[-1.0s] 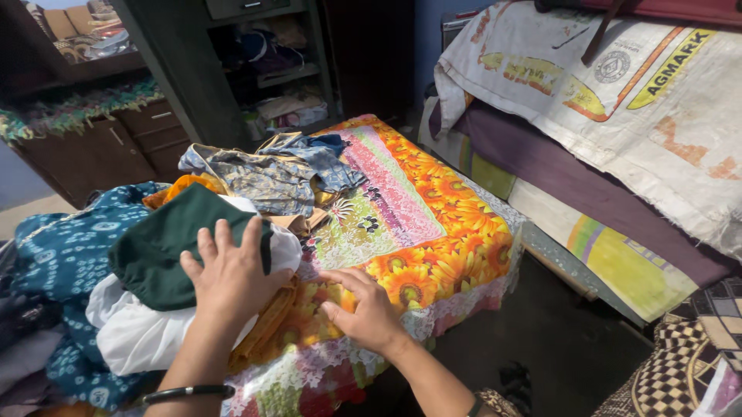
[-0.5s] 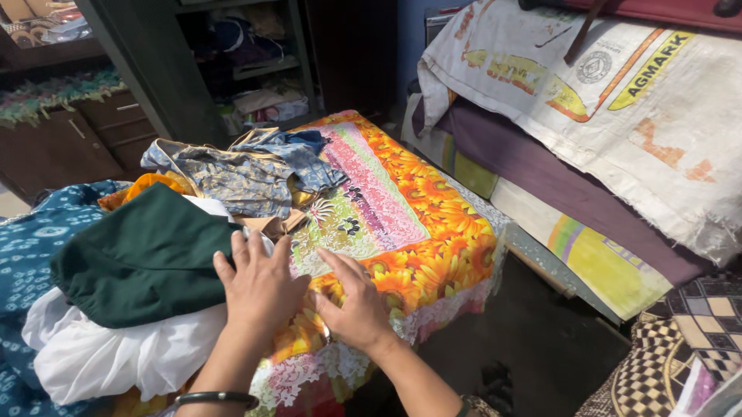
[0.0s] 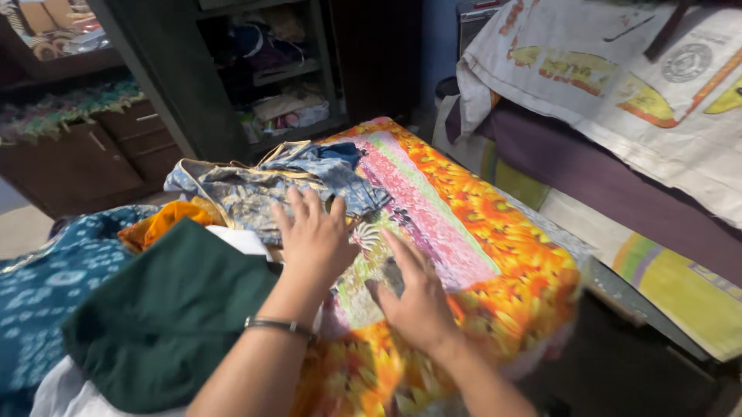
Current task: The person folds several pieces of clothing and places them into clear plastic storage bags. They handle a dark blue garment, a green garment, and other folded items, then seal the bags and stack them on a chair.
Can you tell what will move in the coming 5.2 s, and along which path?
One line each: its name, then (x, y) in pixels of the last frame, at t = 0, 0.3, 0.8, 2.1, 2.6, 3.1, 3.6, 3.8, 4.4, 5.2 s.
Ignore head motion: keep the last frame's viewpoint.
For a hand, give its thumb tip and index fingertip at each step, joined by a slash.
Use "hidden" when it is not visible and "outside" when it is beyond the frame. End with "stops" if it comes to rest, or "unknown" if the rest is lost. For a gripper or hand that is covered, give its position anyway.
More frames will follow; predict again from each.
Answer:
left hand: (354, 244)/(337, 197) (339, 201)/(320, 144) (335, 192)/(334, 159) outside outside outside outside outside outside outside
right hand: (375, 283)/(386, 229) (351, 206)/(362, 148) (360, 200)/(350, 167) outside outside outside outside outside outside outside

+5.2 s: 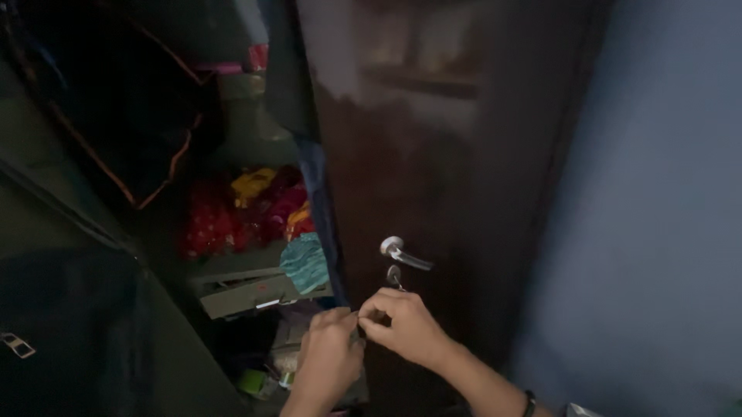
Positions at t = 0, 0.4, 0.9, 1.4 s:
dark brown wardrobe door with metal handle: (435, 197) (435, 197) (435, 197) (474, 160)
left hand: (359, 340)/(360, 314) (355, 321)/(359, 295) (357, 263)/(324, 229) (376, 192)/(298, 158)
right hand: (363, 325)/(361, 319) (361, 307)/(365, 304) (427, 293)/(443, 261) (442, 323)/(447, 286)

